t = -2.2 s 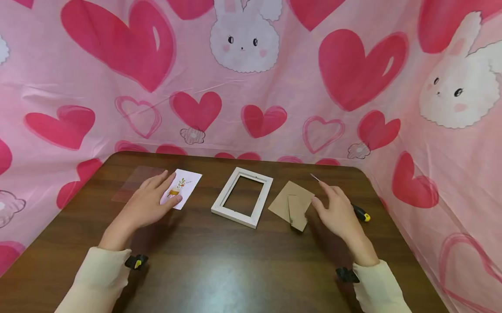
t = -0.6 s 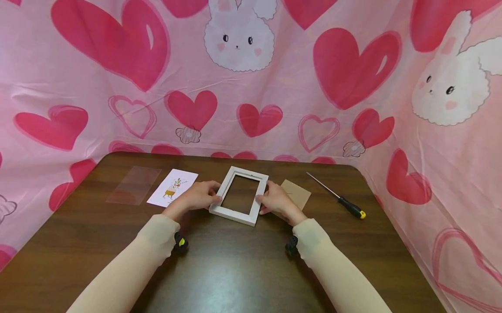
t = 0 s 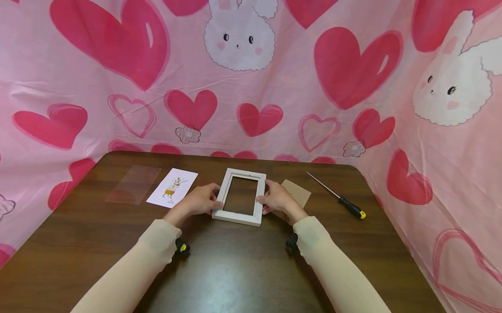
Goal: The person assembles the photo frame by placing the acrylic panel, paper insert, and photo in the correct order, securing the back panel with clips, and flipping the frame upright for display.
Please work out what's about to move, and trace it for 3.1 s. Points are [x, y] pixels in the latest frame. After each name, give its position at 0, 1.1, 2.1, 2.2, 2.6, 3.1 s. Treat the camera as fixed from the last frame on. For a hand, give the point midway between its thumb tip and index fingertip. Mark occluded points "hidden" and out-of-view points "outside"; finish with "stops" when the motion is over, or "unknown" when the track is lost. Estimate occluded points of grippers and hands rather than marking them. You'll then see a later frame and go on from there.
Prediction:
left hand: [221, 200] [224, 208] [219, 202] [212, 195] [170, 172] [134, 175]

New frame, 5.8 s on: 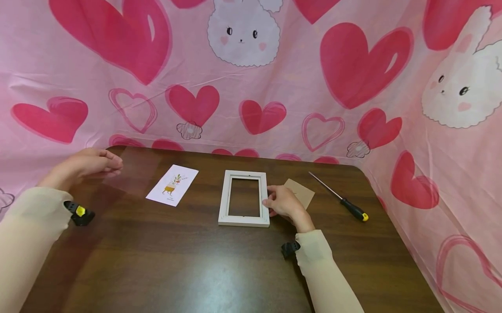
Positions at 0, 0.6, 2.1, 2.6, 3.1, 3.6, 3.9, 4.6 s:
clear acrylic panel: [135, 170] [169, 169] [231, 183] [238, 187] [242, 191] [244, 194] stops
left hand: [116, 166] [154, 164] [218, 182] [225, 185] [228, 188] [232, 191] stops

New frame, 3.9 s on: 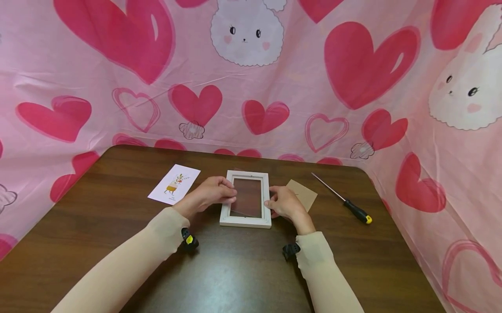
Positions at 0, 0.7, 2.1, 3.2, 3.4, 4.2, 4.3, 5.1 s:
left hand: [234, 192] [235, 192] [236, 194] [225, 178] [215, 174] [184, 184] stops

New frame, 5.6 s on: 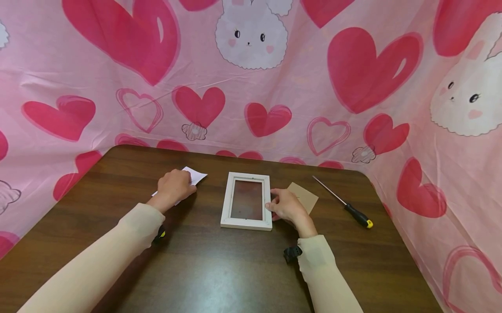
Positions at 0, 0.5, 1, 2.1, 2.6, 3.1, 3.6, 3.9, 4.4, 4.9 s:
deer picture card: [185, 183] [192, 175] [192, 179] [229, 180] [237, 184] [240, 190] [241, 194] [240, 195] [244, 197] [245, 197]
left hand: [189, 188] [188, 181] [192, 169] [218, 173] [225, 177] [229, 184] [229, 190] stops

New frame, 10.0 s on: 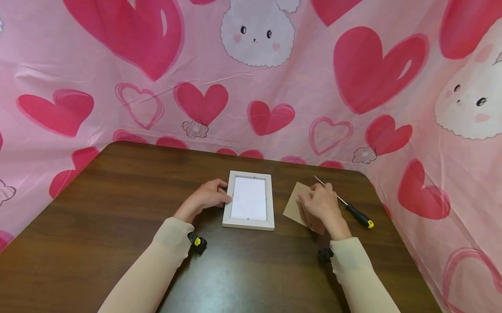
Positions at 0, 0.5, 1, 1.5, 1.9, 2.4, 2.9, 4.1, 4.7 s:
brown back panel with stand: [304, 206] [306, 206] [309, 208] [310, 211] [310, 211] [310, 209] [307, 203] [269, 190] [254, 194]
right hand: [306, 195] [316, 202] [315, 204] [319, 208] [317, 208] [320, 205] [317, 196] [278, 184] [263, 188]

